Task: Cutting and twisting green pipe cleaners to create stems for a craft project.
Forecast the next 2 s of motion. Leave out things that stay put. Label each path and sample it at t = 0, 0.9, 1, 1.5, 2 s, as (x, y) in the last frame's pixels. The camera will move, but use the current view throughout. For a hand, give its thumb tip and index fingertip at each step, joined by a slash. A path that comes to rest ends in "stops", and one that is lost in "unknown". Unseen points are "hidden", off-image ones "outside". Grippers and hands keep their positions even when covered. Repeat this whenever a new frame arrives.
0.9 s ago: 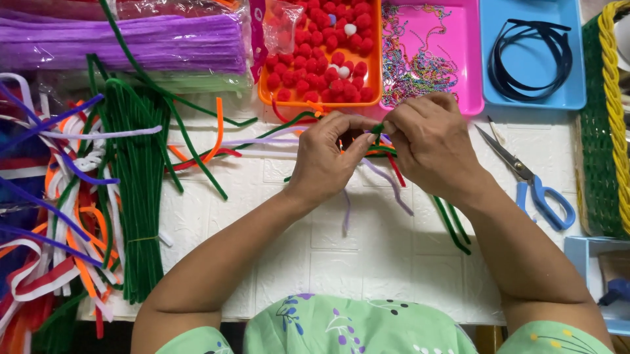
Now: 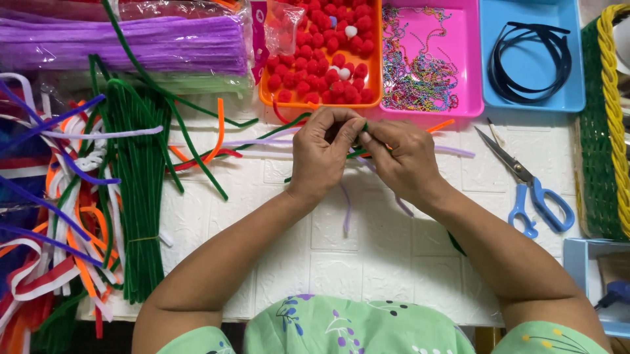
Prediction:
left hand: (356, 117)/(358, 121) (362, 118)/(363, 120) (364, 119)/(361, 123) (357, 119)/(355, 123) (370, 116)/(379, 119)
right hand: (364, 134)/(359, 142) (365, 135)/(368, 149) (367, 134)/(371, 148) (361, 137)/(365, 153) (364, 144)/(362, 159)

